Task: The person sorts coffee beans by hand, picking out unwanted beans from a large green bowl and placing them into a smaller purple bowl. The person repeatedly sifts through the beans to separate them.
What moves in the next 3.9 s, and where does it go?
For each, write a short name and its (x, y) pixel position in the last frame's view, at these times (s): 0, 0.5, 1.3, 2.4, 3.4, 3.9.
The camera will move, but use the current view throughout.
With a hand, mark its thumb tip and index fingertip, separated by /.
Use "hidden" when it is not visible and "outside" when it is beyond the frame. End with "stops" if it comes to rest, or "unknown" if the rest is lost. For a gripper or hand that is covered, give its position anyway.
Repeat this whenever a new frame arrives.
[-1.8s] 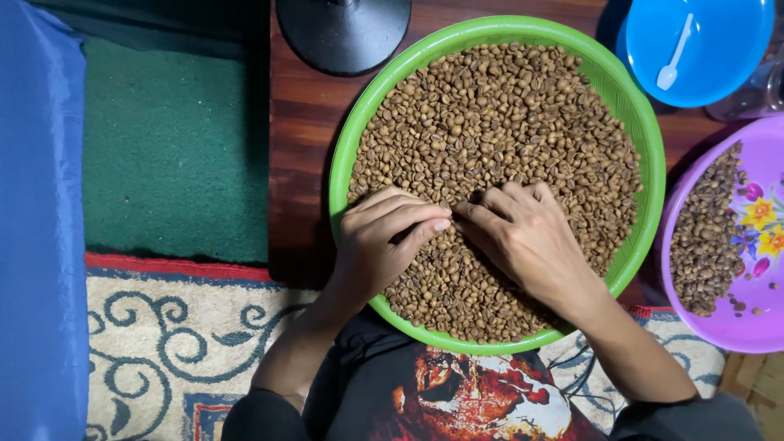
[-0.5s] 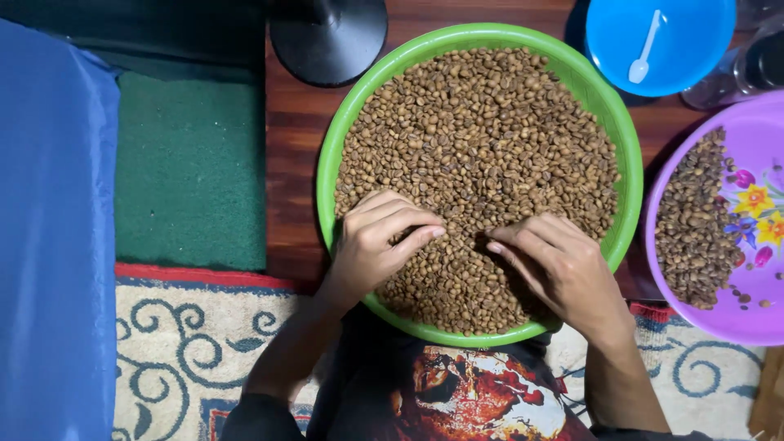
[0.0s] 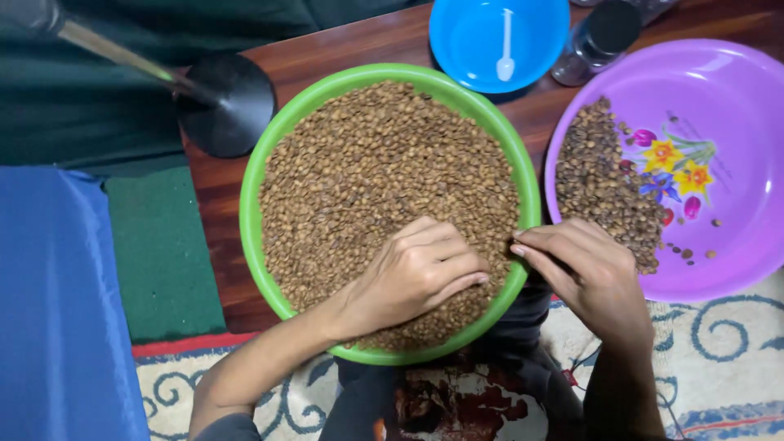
pinch of coffee beans: (514, 239) (650, 225) hidden hidden hidden hidden
left hand: (488, 276)/(482, 268) (616, 223)/(602, 218) (398, 305)/(416, 225) (325, 221)/(314, 208) (349, 210)/(357, 205) (359, 219)/(353, 212)
right hand: (516, 257)/(515, 243) (641, 234)/(657, 215) (430, 267)/(410, 240) (385, 233)/(381, 214) (382, 217)/(387, 206) (384, 209)/(391, 199)

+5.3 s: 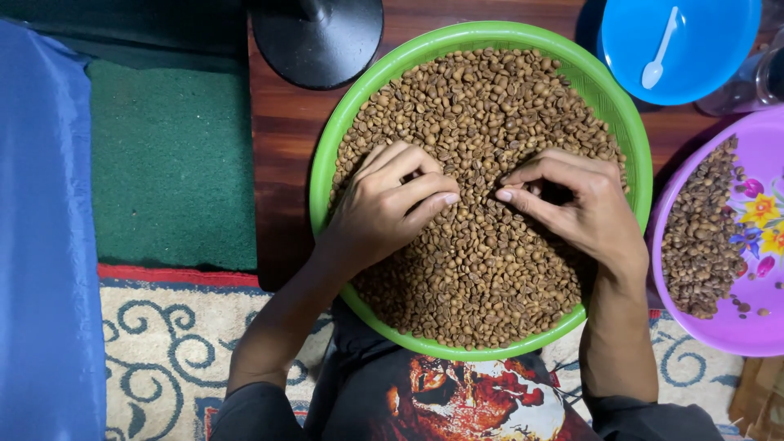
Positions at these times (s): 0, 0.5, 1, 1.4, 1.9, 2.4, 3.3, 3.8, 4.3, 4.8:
pinch of coffee beans: (502, 187) (496, 209) (503, 201) (503, 206) (494, 222) (494, 224) (624, 273) (742, 289) hidden hidden
left hand: (457, 192)/(454, 189) (457, 190)/(452, 189) (458, 189)/(453, 192) (459, 193)/(450, 193) (458, 193)/(449, 193) (456, 193)/(450, 193) (592, 273)/(585, 264) (767, 318)/(756, 302) (703, 295)/(702, 265) (518, 245)/(529, 213)
right hand: (500, 199)/(506, 188) (499, 224)/(501, 213) (500, 215)/(508, 203) (500, 221)/(507, 207) (498, 235)/(498, 228) (500, 231)/(500, 229) (629, 285)/(630, 283) (737, 298)/(744, 291) (723, 276)/(750, 253) (570, 262)/(556, 242)

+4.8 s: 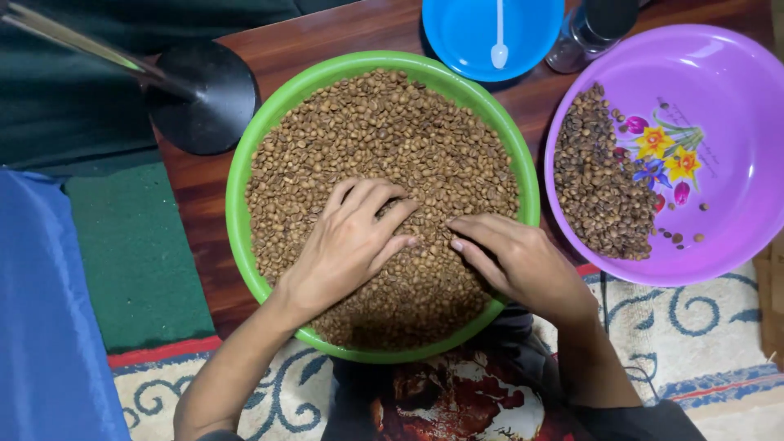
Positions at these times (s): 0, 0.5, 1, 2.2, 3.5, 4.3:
pinch of coffee beans: hidden hidden (465, 164) (439, 157) (577, 219) hidden
left hand: (414, 240)/(415, 208) (398, 223)/(396, 202) (405, 223)/(400, 206) (399, 189)/(412, 173) (516, 268)/(485, 253) (489, 213)/(481, 181)
right hand: (459, 242)/(447, 227) (453, 173)/(455, 163) (462, 168)/(466, 167) (436, 162)/(435, 152) (576, 224)/(581, 221) (516, 252)/(510, 236)

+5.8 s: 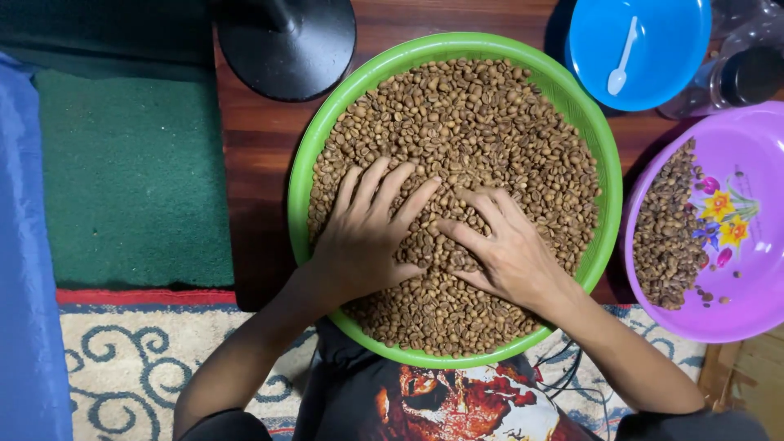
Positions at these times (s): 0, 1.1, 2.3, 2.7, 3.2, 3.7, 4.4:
left hand: (418, 274)/(434, 182) (389, 215)/(453, 173) (463, 175)/(464, 142) (481, 212)/(494, 147) (473, 209)/(458, 184) (468, 199)/(466, 174) (466, 199)/(461, 185)
right hand: (451, 274)/(444, 223) (488, 238)/(465, 205) (467, 193)/(460, 183) (494, 174)/(485, 167) (486, 191)/(473, 188) (479, 190)/(467, 184) (480, 206)/(475, 197)

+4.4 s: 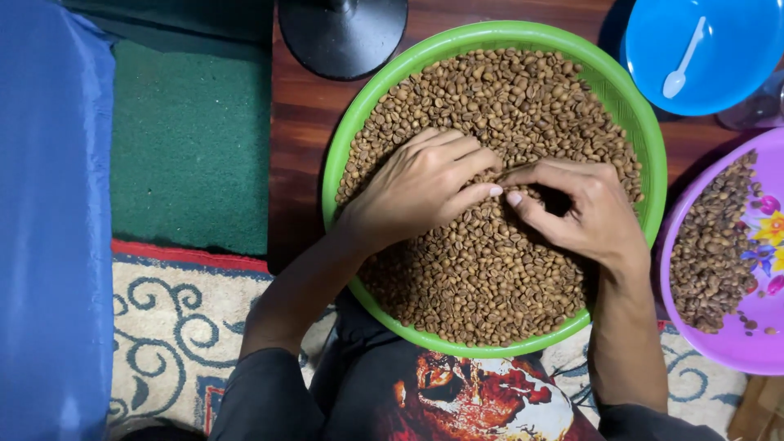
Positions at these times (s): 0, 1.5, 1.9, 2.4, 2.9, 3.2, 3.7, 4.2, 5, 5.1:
left hand: (498, 187)/(494, 173) (451, 184)/(484, 182) (450, 185)/(486, 175) (443, 225)/(443, 221) (452, 249)/(454, 246) (463, 259)/(464, 256) (455, 286)/(454, 265) (479, 278)/(476, 269) (482, 275)/(470, 273) (482, 279)/(469, 274)
right hand: (510, 196)/(506, 188) (491, 241)/(489, 212) (488, 229)/(496, 219) (499, 248)/(495, 226) (493, 252)/(489, 233) (512, 280)/(507, 258) (486, 275)/(482, 255) (505, 277)/(508, 263) (517, 271)/(520, 257) (517, 272)/(514, 249)

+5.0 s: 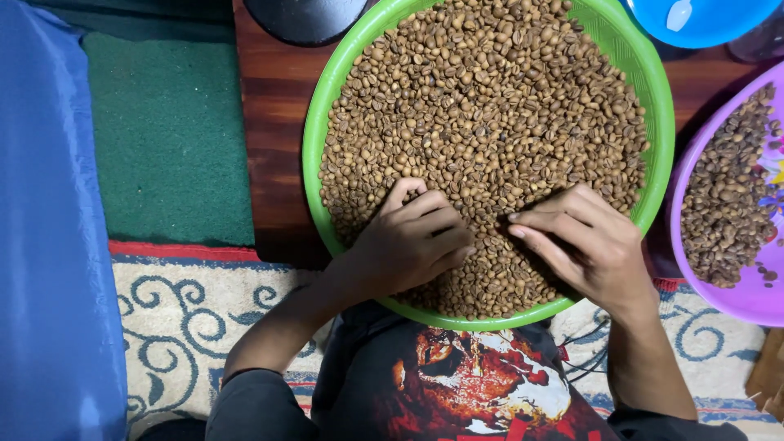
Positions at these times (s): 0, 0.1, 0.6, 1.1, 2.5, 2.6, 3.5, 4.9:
pinch of coffee beans: (510, 223) (509, 221) (516, 219) (522, 217) (508, 220) (511, 220) (523, 215) (769, 260)
left hand: (477, 244)/(464, 243) (476, 247)/(462, 244) (443, 211)/(455, 205) (466, 216)/(464, 209) (472, 227)/(472, 218) (471, 225)/(472, 220) (483, 221)/(494, 210) (779, 283)/(754, 265)
right hand: (514, 236)/(516, 221) (514, 237)/(509, 213) (505, 239)/(494, 215) (528, 229)/(529, 210) (511, 225)/(509, 215) (515, 224)/(513, 215) (527, 222)/(528, 210) (763, 265)/(779, 259)

